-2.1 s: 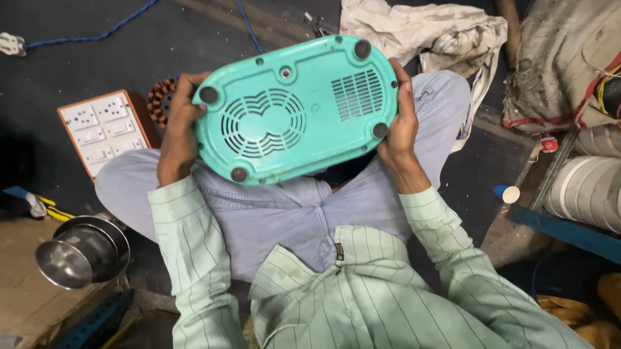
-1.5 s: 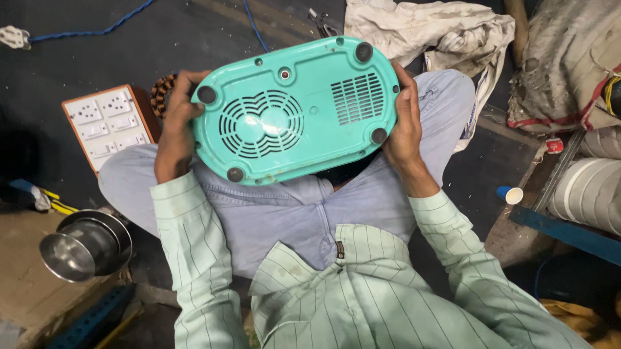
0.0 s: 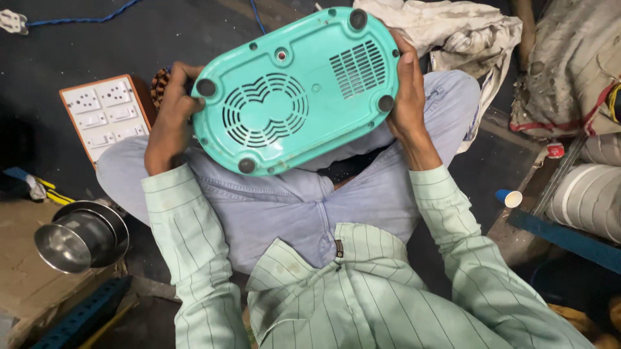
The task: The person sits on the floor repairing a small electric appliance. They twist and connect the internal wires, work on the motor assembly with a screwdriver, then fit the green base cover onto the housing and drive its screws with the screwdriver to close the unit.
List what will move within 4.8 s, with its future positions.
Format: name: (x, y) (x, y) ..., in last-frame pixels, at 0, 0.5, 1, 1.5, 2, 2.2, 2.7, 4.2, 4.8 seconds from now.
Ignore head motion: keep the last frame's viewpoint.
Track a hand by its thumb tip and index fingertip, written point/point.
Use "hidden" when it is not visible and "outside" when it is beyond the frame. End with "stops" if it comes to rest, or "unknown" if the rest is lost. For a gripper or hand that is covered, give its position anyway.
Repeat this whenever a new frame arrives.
white appliance with green base cover: (296, 92) (296, 93) (295, 92) (296, 92) (295, 92) (296, 93) (297, 92) (315, 149) (305, 133)
left hand: (195, 105)/(204, 83) (195, 104)/(204, 82) (195, 104)/(204, 83) (195, 103)/(205, 81) (196, 104)/(205, 80) (196, 105)/(204, 83) (198, 105)/(204, 83) (254, 175)/(235, 121) (237, 146)/(211, 114)
right hand: (409, 58)/(389, 34) (423, 45)/(399, 43) (402, 53)/(403, 45) (403, 52)/(402, 48) (401, 54)/(400, 47) (401, 55)/(400, 47) (398, 55)/(399, 42) (416, 151)/(406, 109) (414, 116)/(390, 76)

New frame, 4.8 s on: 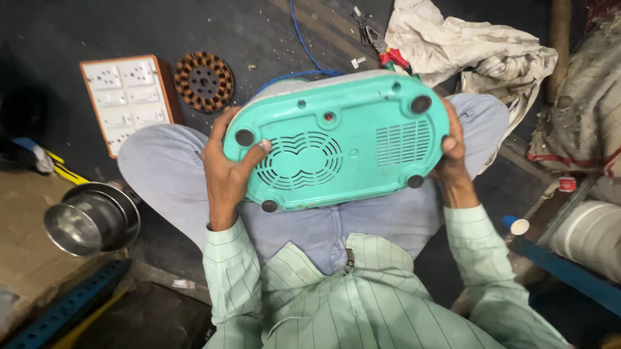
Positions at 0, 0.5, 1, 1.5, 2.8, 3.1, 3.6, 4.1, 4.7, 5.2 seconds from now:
white appliance with green base cover: (337, 142) (334, 92) (331, 38) (329, 62) (331, 67) (337, 62) (327, 64) (332, 64) (335, 65) (307, 87)
green-handled screwdriver: hidden hidden hidden hidden (562, 37) (460, 115) (314, 132) (320, 133) (302, 159) (303, 163)

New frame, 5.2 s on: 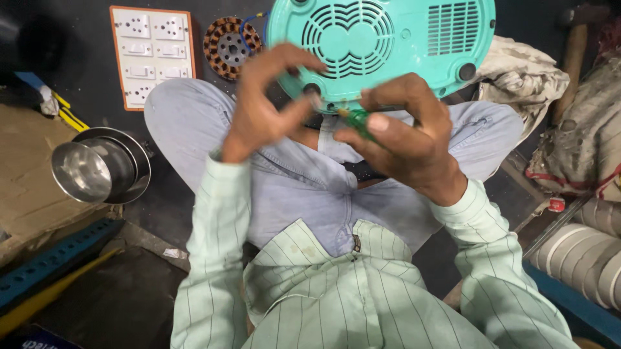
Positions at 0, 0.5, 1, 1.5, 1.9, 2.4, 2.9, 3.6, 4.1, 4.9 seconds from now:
white appliance with green base cover: (380, 39) (388, 35) (395, 35) (396, 35) (388, 40) (387, 46) (392, 40) (382, 48) (375, 38) (375, 42)
green-handled screwdriver: (357, 118) (365, 117) (374, 121) (361, 118) (359, 119) (372, 123) (371, 136) (396, 109) (326, 26) (324, 39)
left hand: (316, 97)/(312, 65) (352, 119)/(337, 106) (347, 118)/(342, 104) (350, 123)/(341, 105) (341, 115)/(351, 100) (341, 116)/(347, 104) (346, 126)/(350, 112) (290, 81)/(296, 72) (283, 67)/(265, 42) (299, 77)/(280, 53)
right hand: (343, 134)/(369, 113) (341, 151)/(368, 127) (337, 143)/(375, 127) (336, 137)/(365, 115) (344, 125)/(359, 107) (345, 128)/(368, 91) (331, 146)/(360, 110) (363, 121)/(413, 83) (308, 41)/outside (304, 57)/outside

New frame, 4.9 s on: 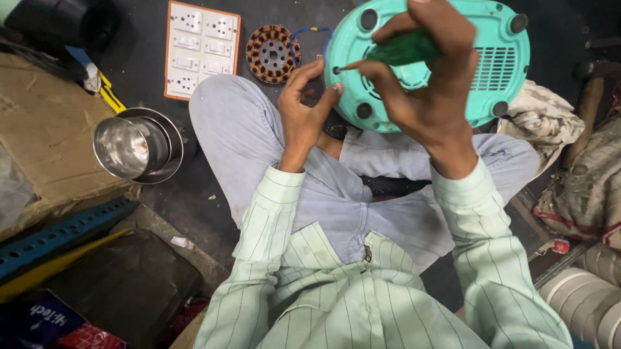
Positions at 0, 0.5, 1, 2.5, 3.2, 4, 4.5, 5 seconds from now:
white appliance with green base cover: (427, 63) (426, 53) (418, 55) (436, 66) (449, 61) (437, 62) (431, 54) (445, 102)
green-handled screwdriver: (390, 52) (407, 53) (408, 54) (415, 81) (387, 84) (377, 81) (375, 96) (520, 134)
left hand: (339, 88)/(324, 63) (348, 101)/(318, 41) (360, 111)/(328, 71) (327, 90)/(320, 91) (353, 97)/(345, 77) (349, 94)/(354, 76) (366, 24)/(355, 12) (376, 113)/(390, 56)
right hand: (363, 67)/(416, 6) (386, 67)/(444, 19) (394, 67)/(445, 21) (385, 87)/(444, 54) (364, 96)/(399, 55) (364, 91)/(383, 55) (368, 94)/(390, 67) (482, 136)/(619, 141)

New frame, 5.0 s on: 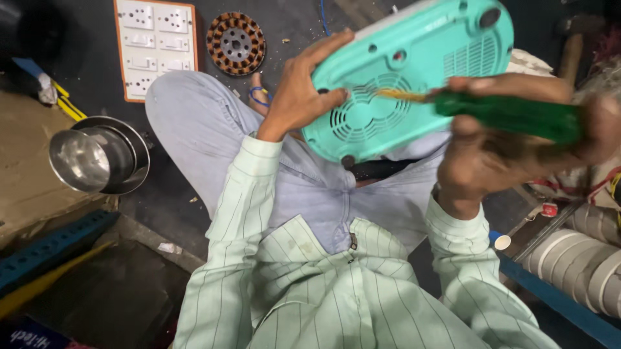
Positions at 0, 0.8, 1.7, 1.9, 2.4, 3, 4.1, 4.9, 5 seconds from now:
white appliance with green base cover: (406, 80) (420, 89) (396, 29) (400, 26) (399, 29) (396, 23) (397, 23) (393, 21) (393, 20)
green-handled screwdriver: (475, 109) (466, 118) outside outside outside outside outside outside outside
left hand: (343, 96)/(349, 34) (346, 104)/(360, 44) (334, 33)/outside (332, 33)/outside (329, 32)/outside (327, 31)/outside stops
right hand: (441, 113)/(572, 107) (445, 119)/(529, 141) outside outside outside outside outside outside outside

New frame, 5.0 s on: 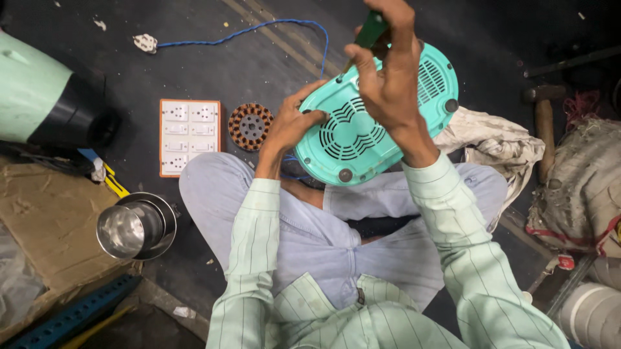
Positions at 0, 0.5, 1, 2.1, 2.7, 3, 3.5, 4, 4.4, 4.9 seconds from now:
white appliance with green base cover: (375, 114) (375, 113) (375, 113) (375, 115) (379, 135) (379, 141) (371, 140) (362, 147) (357, 141) (358, 141)
green-handled screwdriver: (368, 37) (369, 39) (371, 34) (363, 37) (382, 114) (402, 123) (476, 123) (516, 142) (523, 131) (524, 114)
left hand: (324, 118)/(326, 83) (323, 118)/(326, 82) (323, 117)/(327, 83) (322, 119)/(326, 85) (332, 153)/(328, 111) (332, 158)/(329, 117) (318, 164)/(315, 121) (308, 184)/(301, 139) (298, 180)/(292, 135) (298, 180)/(293, 134)
right hand: (348, 44)/(373, 5) (362, 46)/(382, 2) (360, 45)/(388, 3) (355, 51)/(373, 19) (379, 122)/(402, 95) (376, 127)/(419, 107) (449, 125)/(543, 113) (489, 135)/(601, 137) (499, 124)/(592, 131) (494, 110)/(599, 100)

